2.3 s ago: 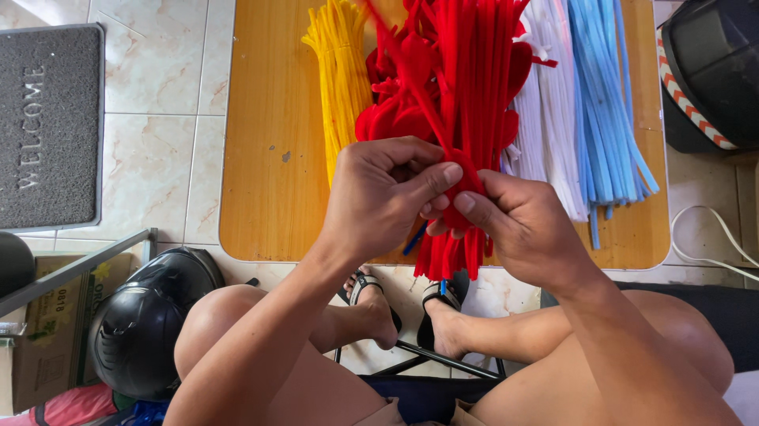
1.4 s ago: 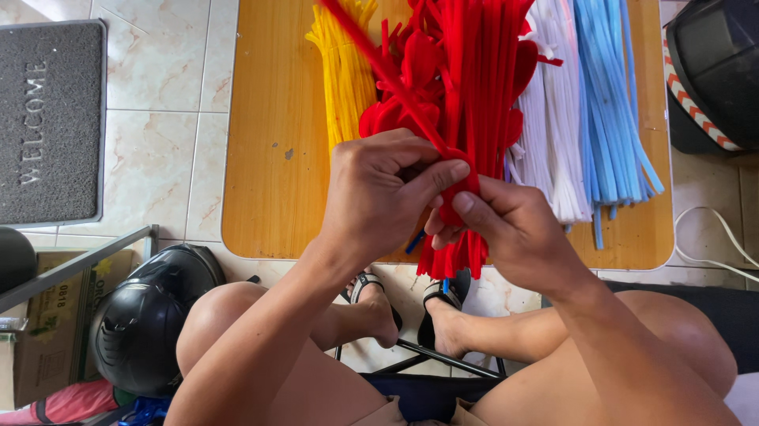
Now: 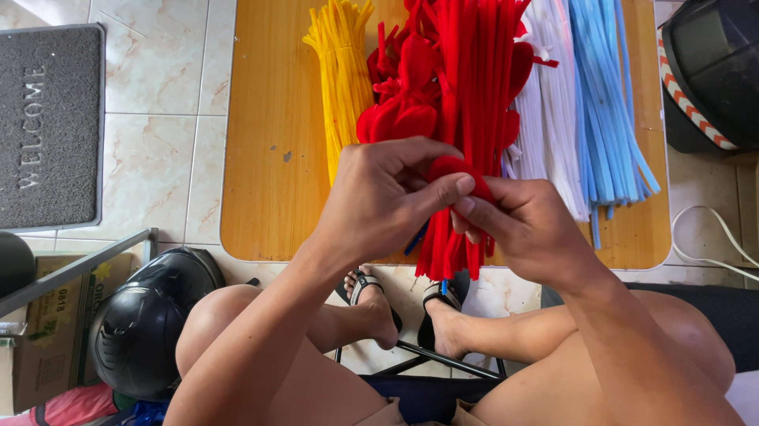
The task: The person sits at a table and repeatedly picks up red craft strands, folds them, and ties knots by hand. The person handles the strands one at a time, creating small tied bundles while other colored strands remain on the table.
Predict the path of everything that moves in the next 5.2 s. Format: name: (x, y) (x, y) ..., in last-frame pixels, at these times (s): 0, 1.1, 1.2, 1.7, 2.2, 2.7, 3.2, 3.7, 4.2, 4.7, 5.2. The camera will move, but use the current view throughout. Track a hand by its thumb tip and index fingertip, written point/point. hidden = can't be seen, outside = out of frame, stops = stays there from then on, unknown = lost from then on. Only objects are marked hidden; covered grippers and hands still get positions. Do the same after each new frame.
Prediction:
red pipe cleaner petal: (457, 178) (458, 217) (462, 220) (473, 212) (470, 206) (482, 224) (463, 202) (479, 187) (480, 194) (470, 185) (464, 189)
left hand: (468, 180)/(463, 172) (444, 223)/(416, 251) (445, 221)/(418, 245) (465, 222)/(442, 239) (466, 214)/(435, 239) (470, 223)/(445, 242) (437, 199)/(433, 205) (472, 192)/(475, 190) (469, 198)/(473, 194) (458, 190)/(463, 191) (453, 193)/(437, 212)
right hand: (458, 197)/(462, 233) (448, 232)/(490, 245) (451, 230)/(498, 237) (478, 230)/(476, 186) (478, 213)/(472, 207) (520, 188)/(527, 197) (466, 219)/(468, 223) (486, 203)/(496, 226) (486, 176)/(488, 189) (470, 188)/(479, 187) (471, 199)/(473, 188)

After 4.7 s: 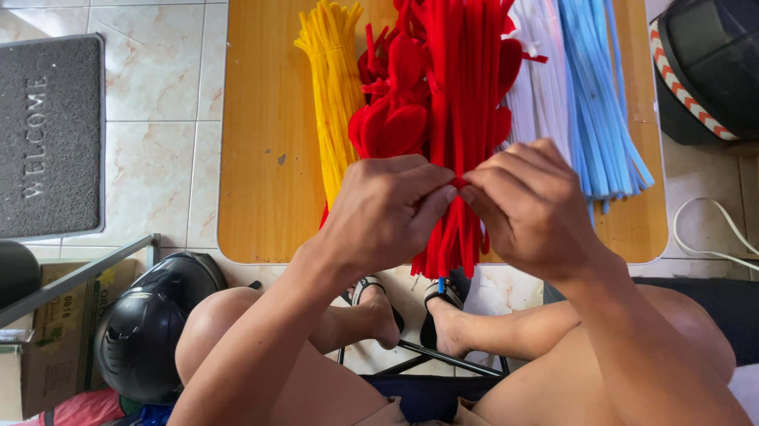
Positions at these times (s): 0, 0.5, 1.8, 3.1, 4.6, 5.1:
red pipe cleaner petal: (459, 182) (454, 187) (454, 195) (423, 147) (458, 167) (460, 172)
left hand: (447, 187)/(452, 188) (443, 191)/(428, 211) (450, 204)/(422, 232) (438, 160)/(419, 108) (455, 168)/(460, 158) (433, 189)/(449, 194)
right hand: (458, 185)/(469, 184) (461, 196)/(462, 185) (471, 193)/(464, 183) (457, 197)/(443, 205) (450, 194)/(463, 211) (468, 193)/(449, 178)

